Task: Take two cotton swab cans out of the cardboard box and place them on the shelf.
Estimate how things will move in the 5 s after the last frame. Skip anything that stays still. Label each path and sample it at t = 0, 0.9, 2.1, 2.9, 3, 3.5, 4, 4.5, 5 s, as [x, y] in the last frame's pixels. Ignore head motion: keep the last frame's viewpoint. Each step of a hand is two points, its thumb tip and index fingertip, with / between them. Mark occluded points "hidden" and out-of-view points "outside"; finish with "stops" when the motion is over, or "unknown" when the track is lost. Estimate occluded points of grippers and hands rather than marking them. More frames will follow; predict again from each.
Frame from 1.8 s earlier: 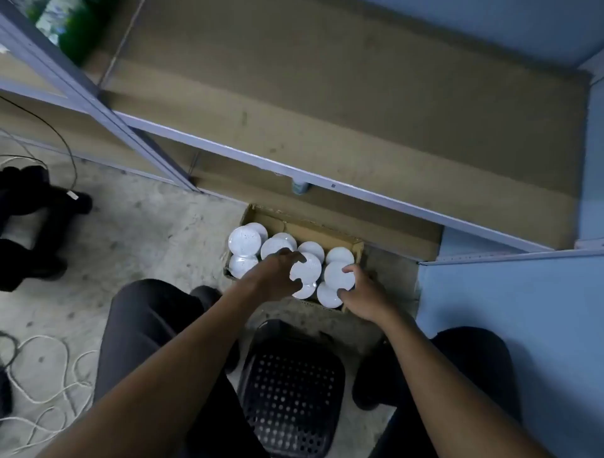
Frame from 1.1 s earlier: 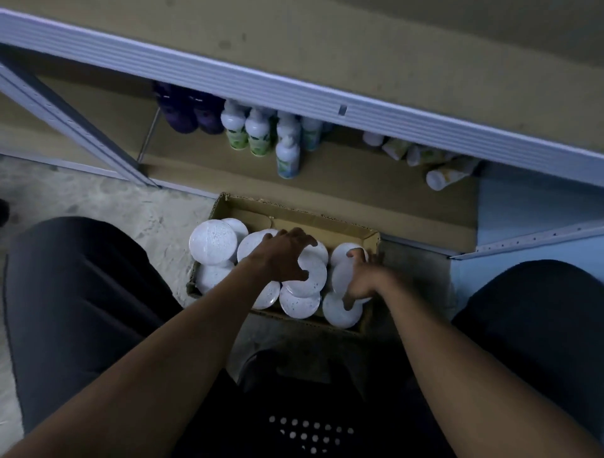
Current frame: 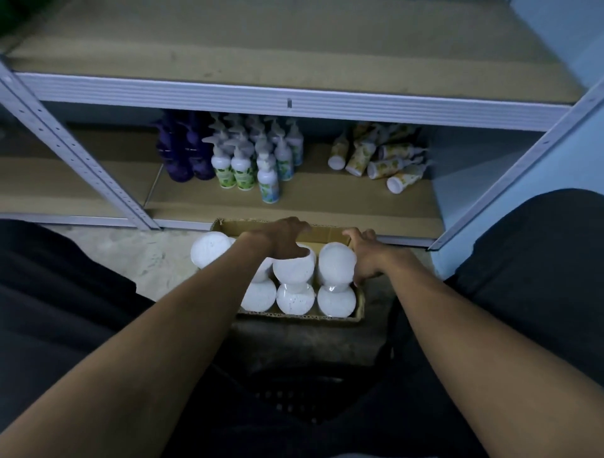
white cotton swab can: [293, 266] [303, 263] [331, 22] [343, 35] [343, 36] [371, 31] [414, 19] [433, 8] outside
white cotton swab can: [337, 264] [330, 263] [410, 27] [413, 39] [413, 38] [433, 37] [473, 26] [488, 17] [498, 1]
left hand: [306, 250]/[311, 226] [301, 281]/[308, 240] [363, 12]/outside [378, 25]/outside [378, 30]/outside [392, 28]/outside [436, 14]/outside [456, 5]/outside outside
right hand: [358, 286]/[343, 234] [337, 276]/[322, 243] [391, 13]/outside [399, 32]/outside [413, 41]/outside [433, 36]/outside [473, 27]/outside [492, 15]/outside [500, 1]/outside

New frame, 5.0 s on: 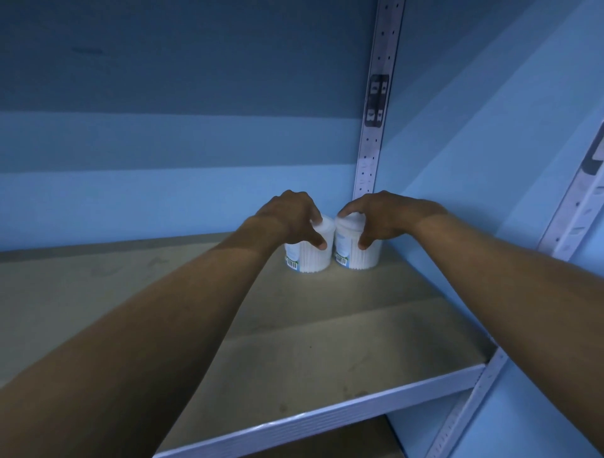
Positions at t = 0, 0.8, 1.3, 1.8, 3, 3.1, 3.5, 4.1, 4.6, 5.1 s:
white cotton swab can: [309, 246] [314, 224] [314, 220] stops
white cotton swab can: [358, 244] [353, 221] stops
left hand: [326, 245]/[315, 218] [330, 218]/[322, 198] [331, 214]/[322, 195] [328, 231]/[321, 212] outside/[146, 388] outside/[120, 448] outside outside outside outside
right hand: [360, 246]/[340, 213] [355, 222]/[340, 194] [354, 220]/[339, 193] [347, 233]/[339, 192] outside/[196, 365] outside/[167, 422] outside outside outside outside

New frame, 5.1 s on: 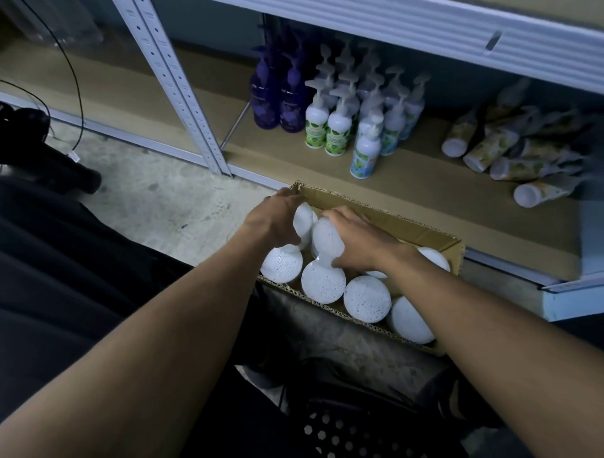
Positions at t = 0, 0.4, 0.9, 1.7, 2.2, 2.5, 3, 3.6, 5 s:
white cotton swab can: [299, 224] [302, 221] [325, 180] outside outside outside outside outside outside
white cotton swab can: [329, 239] [337, 233] [380, 190] outside outside outside outside outside outside
left hand: [296, 243]/[303, 198] [303, 235]/[311, 188] [339, 191]/[343, 125] outside outside outside outside outside outside
right hand: [333, 263]/[324, 211] [337, 256]/[329, 199] [379, 214]/[368, 145] outside outside outside outside outside outside

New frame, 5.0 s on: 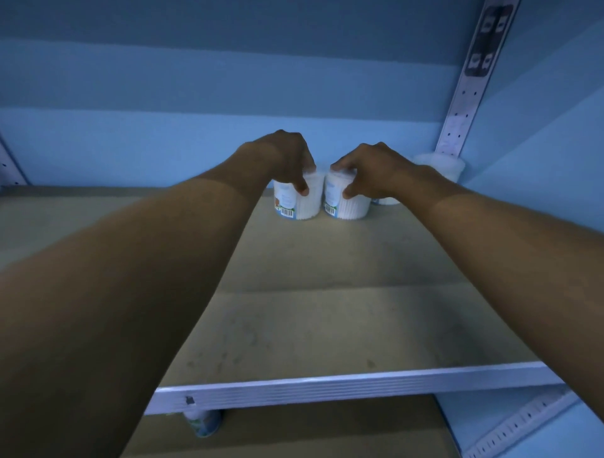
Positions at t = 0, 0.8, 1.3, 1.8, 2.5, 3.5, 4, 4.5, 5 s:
white cotton swab can: [298, 195] [298, 181] [298, 181] [299, 174] stops
white cotton swab can: [346, 195] [342, 181] [341, 177] stops
left hand: [310, 190]/[310, 166] [309, 175]/[310, 154] [314, 178]/[308, 146] [304, 187]/[297, 151] [144, 346]/[152, 263] outside outside outside outside
right hand: [344, 196]/[334, 164] [338, 179]/[331, 151] [340, 180]/[343, 134] [339, 198]/[338, 152] [237, 330]/[249, 234] outside outside outside outside

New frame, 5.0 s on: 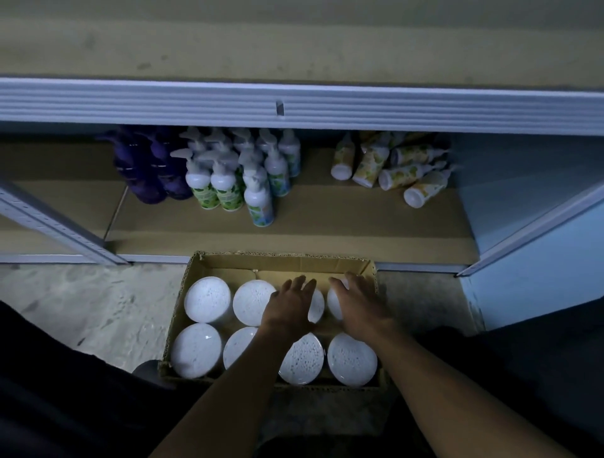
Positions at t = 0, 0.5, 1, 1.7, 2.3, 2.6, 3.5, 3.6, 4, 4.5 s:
white cotton swab can: [310, 305] [311, 298] [279, 271] outside outside outside outside outside outside outside
white cotton swab can: [340, 302] [342, 297] [353, 269] outside outside [376, 3] outside outside outside outside
left hand: [317, 323]/[313, 275] [315, 320]/[311, 267] [298, 296]/[286, 237] outside outside outside outside outside outside outside
right hand: [343, 323]/[331, 276] [339, 314]/[334, 266] [341, 290]/[323, 212] outside outside outside outside outside outside outside

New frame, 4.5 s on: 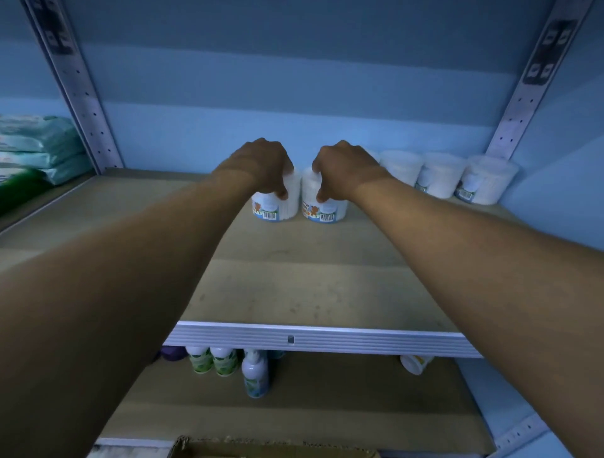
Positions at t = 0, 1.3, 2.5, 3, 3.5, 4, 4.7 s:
white cotton swab can: [276, 196] [274, 172] stops
white cotton swab can: [325, 197] [315, 174] stops
left hand: [288, 196]/[289, 168] [285, 169]/[283, 146] [262, 259]/[253, 213] [229, 400]/[227, 313] outside/[272, 457] outside outside
right hand: [323, 194]/[319, 169] [305, 177]/[310, 144] [294, 258]/[304, 208] [268, 376]/[277, 316] outside/[320, 441] outside outside

